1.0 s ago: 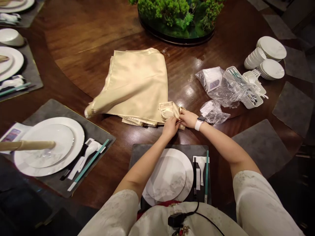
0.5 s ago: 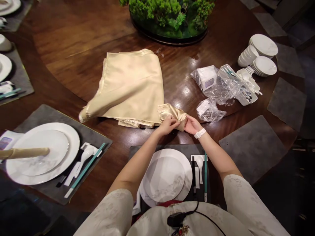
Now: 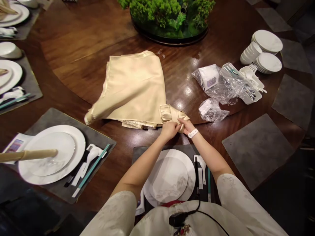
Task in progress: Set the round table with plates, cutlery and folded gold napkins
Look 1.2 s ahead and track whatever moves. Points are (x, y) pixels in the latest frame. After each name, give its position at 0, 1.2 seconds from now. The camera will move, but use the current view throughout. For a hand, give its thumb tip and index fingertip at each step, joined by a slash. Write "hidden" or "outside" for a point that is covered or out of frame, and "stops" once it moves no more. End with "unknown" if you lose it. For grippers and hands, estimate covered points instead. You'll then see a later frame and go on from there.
gold satin napkin: (173, 115) (183, 162)
left hand: (180, 125)/(177, 129) (176, 207)/(159, 184)
right hand: (176, 119)/(177, 117) (211, 190)/(210, 173)

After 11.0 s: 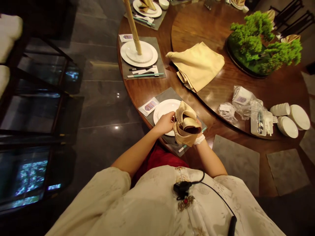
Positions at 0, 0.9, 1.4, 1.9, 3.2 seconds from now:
gold satin napkin: (187, 125) (174, 118) (176, 115) (175, 116) (179, 114)
left hand: (178, 123)/(178, 120) (170, 122)/(168, 118) (169, 118)/(166, 116) (167, 116)/(165, 115) (169, 99)/(168, 100)
right hand: (188, 115)/(184, 116) (171, 112)/(167, 116) (182, 102)/(181, 105) (180, 112)/(181, 106) (190, 129)/(191, 131)

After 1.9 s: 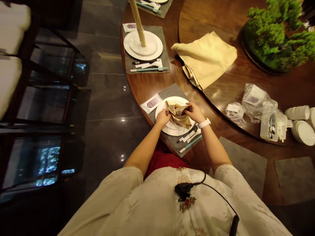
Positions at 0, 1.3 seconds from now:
left hand: (170, 115)/(168, 113) (173, 97)/(172, 97)
right hand: (184, 111)/(185, 104) (194, 130)/(194, 133)

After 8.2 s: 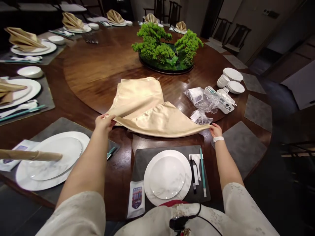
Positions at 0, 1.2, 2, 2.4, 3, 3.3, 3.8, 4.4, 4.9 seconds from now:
gold satin napkin: (162, 122) (171, 117) (165, 117) (167, 117) (167, 111) (169, 116) stops
right hand: (208, 124)/(213, 124) (176, 95)/(178, 95) (176, 115)/(174, 113) (180, 125)/(177, 124) (181, 115)/(181, 117) (183, 117)/(183, 119) (173, 115)/(175, 111) (171, 112)/(170, 108) (174, 111)/(175, 113)

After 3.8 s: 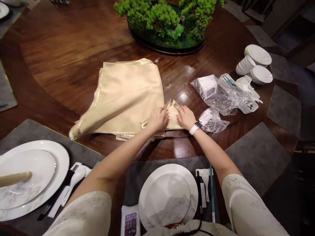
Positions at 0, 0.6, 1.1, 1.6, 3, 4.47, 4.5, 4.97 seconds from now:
gold satin napkin: (173, 118) (172, 119) (171, 117) (171, 115) (175, 116) (171, 114) (171, 113) (177, 111)
left hand: (168, 117)/(166, 112) (171, 113)/(167, 105) (165, 113)/(164, 114) (169, 120)/(165, 117) (159, 120)/(160, 122) (180, 123)/(178, 123) (181, 123)/(178, 124) (176, 114)/(173, 115)
right hand: (177, 116)/(179, 110) (173, 113)/(173, 107) (178, 111)/(180, 112) (178, 121)/(181, 117) (169, 128)/(164, 120) (171, 139)/(169, 135) (171, 138)/(169, 135) (173, 124)/(177, 129)

